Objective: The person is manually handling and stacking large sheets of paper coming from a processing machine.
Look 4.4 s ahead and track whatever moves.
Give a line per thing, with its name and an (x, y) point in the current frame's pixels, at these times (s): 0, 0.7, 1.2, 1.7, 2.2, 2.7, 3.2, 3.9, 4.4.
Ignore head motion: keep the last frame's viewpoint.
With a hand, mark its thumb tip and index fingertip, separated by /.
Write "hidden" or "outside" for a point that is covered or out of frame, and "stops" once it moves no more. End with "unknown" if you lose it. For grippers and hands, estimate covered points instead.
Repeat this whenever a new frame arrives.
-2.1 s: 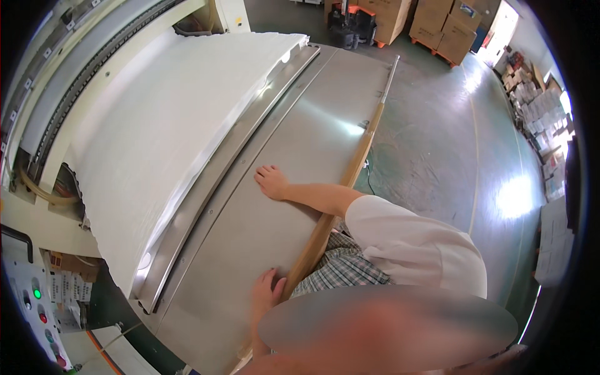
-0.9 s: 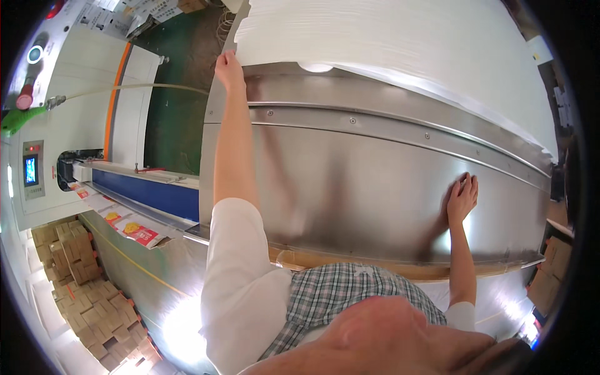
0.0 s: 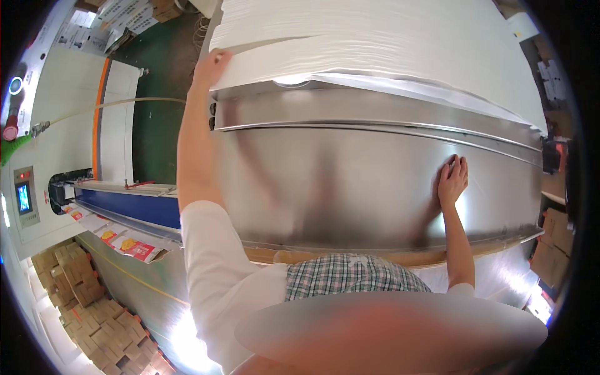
long stack of white folded paper: (375, 67) (380, 62) (382, 68) (429, 77) (434, 81) (435, 86) (418, 149) (406, 198) (391, 179)
left hand: (230, 55)/(224, 55) (302, 84)/(298, 48) (298, 91)/(292, 52) (254, 99)/(245, 56) (244, 102)/(241, 68) (221, 90)/(216, 63) (216, 161)/(206, 133) (229, 213)/(230, 184) (237, 169)/(243, 156)
right hand: (448, 166)/(457, 155) (415, 117)/(415, 105) (382, 52)/(386, 47) (489, 95)/(488, 78) (526, 129)/(522, 105) (534, 123)/(538, 109) (545, 178)/(548, 166) (531, 194)/(529, 178) (531, 173)/(524, 166)

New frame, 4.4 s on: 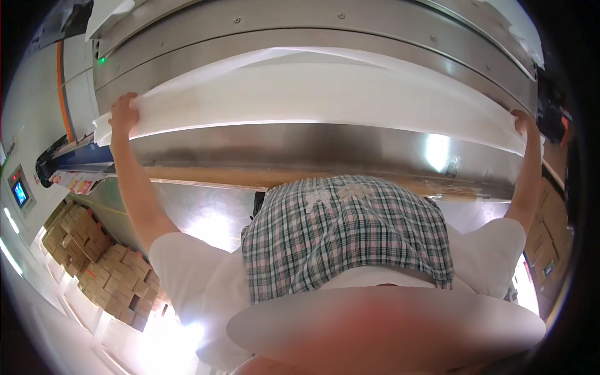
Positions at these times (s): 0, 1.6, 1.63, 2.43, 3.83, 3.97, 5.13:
long stack of white folded paper: (323, 89) (295, 58) (292, 59) (367, 62) (421, 79) (424, 79) (292, 97)
left hand: (130, 105)/(135, 93) (129, 131)/(126, 122) (135, 131)/(131, 122) (138, 77)/(141, 82) (192, 86)/(180, 83) (202, 80)/(189, 77) (172, 159)/(161, 146)
right hand: (523, 129)/(515, 117) (151, 121)/(142, 123) (149, 122)/(139, 124) (207, 112)/(200, 104) (556, 156)/(558, 153) (558, 160)/(558, 152) (492, 142)/(486, 115)

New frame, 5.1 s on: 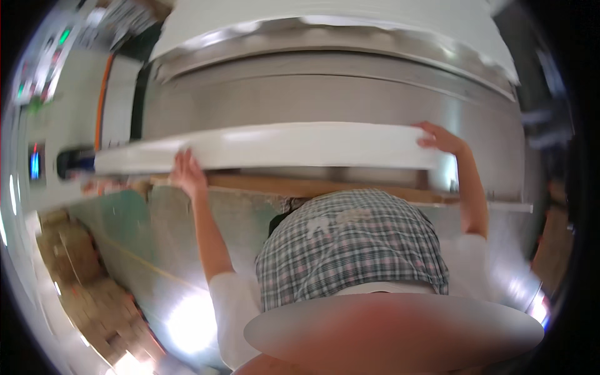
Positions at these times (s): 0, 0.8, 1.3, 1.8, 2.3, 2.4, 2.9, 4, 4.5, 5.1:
long stack of white folded paper: (277, 145) (154, 157) (69, 128) (69, 128) (69, 128) (69, 128) (69, 128) (69, 128) (69, 128) hidden
long stack of white folded paper: hidden hidden hidden hidden (249, 11) (249, 11) (247, 12) (243, 22) (252, 21) (322, 10)
left hand: (190, 162)/(185, 152) (207, 154)/(199, 145) (224, 169)/(218, 167) (181, 86)/(182, 81) (164, 44)/(166, 43) (164, 44)/(168, 42) (165, 48)/(169, 46) (205, 53)/(208, 29) (202, 50)/(207, 26) (191, 57)/(191, 32)
right hand: (419, 144)/(413, 128) (246, 146)/(247, 133) (301, 70)/(303, 71) (306, 74)/(309, 72) (304, 81)/(305, 78) (302, 81)/(304, 79) (302, 79)/(302, 77) (223, 35)/(221, 30) (280, 4)/(292, 4) (376, 20)/(381, 6)

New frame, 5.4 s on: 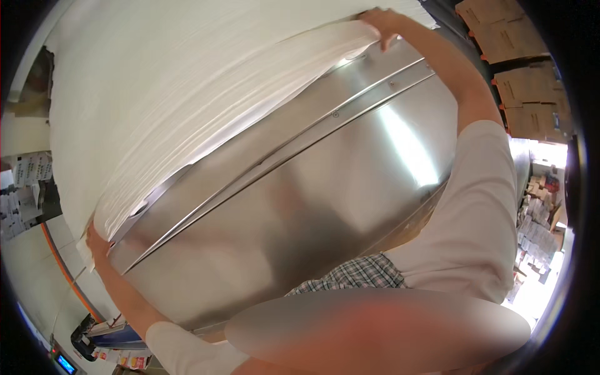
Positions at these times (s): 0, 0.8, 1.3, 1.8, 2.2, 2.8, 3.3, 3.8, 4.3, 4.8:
long stack of white folded paper: (220, 108) (236, 97) (235, 96) (262, 252) (303, 288) (273, 232) (261, 242) (230, 246) (207, 256) (217, 256)
left hand: (112, 241)/(93, 217) (107, 244)/(91, 227) (93, 240)/(79, 232) (109, 302)/(93, 296) (169, 330)/(153, 322) (146, 297)/(144, 284) (193, 291)/(186, 283) (200, 287)/(188, 280) (138, 299)/(128, 296) (134, 277)/(134, 278)
right hand: (386, 49)/(357, 21) (400, 41)/(384, 17) (404, 21)/outside (471, 79)/(470, 60) (459, 150)/(456, 135) (449, 99)/(430, 89) (411, 79)/(401, 70) (245, 246)/(236, 244) (251, 255)/(245, 257) (253, 248)/(237, 245)

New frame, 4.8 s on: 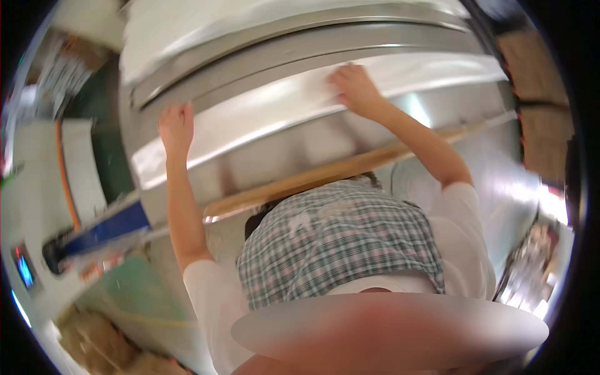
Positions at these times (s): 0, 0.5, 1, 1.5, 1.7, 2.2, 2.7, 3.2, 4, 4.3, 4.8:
long stack of white folded paper: (300, 98) (332, 104) (375, 85) (405, 71) (390, 77) (368, 88) (311, 124) (222, 175) (37, 200) stops
left hand: (186, 109)/(182, 116) (156, 172)/(155, 177) (201, 136)/(194, 143) (218, 129)/(206, 135) (218, 128)/(206, 135) (195, 149)/(185, 154) (203, 178)/(191, 173) (212, 182)/(204, 176) (246, 174)/(240, 165) (169, 103)/(173, 101) (145, 66)/(152, 68)
right hand: (340, 94)/(332, 82) (409, 78)/(404, 63) (456, 61)/(454, 53) (485, 58)/(486, 57) (466, 47)/(465, 45) (450, 45)/(449, 50) (413, 93)/(404, 82) (327, 137)/(321, 121) (292, 81)/(289, 76) (348, 59)/(348, 51) (351, 62)/(351, 54)

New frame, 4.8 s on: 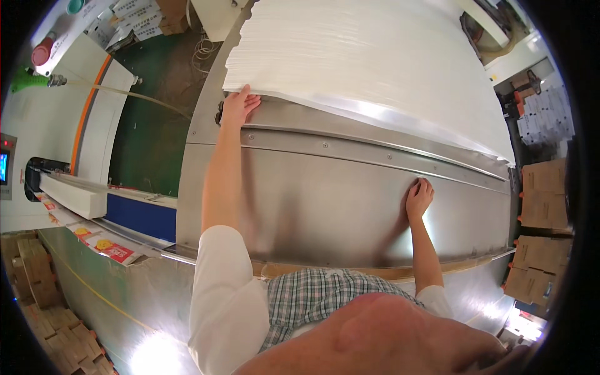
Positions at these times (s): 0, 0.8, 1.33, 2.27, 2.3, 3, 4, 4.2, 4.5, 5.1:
long stack of white folded paper: (375, 97) (368, 104) (357, 96) (344, 103) (348, 103) (402, 121) (441, 134) (449, 153) (420, 218) (401, 241)
left hand: (247, 86)/(251, 91) (220, 89)/(218, 89) (222, 68)/(226, 68) (309, 112)/(308, 77) (306, 113)/(306, 79) (270, 120)/(265, 82) (219, 96)/(218, 65) (213, 108)/(209, 75) (214, 193)/(208, 166) (197, 229)/(201, 204)
right hand: (418, 186)/(420, 179) (417, 187)/(421, 179) (420, 187)/(423, 179) (406, 162)/(407, 153) (396, 149)/(395, 138) (452, 134)/(454, 119) (505, 162)/(512, 148) (518, 178)/(521, 165) (504, 220)/(508, 208) (496, 238)/(492, 222)

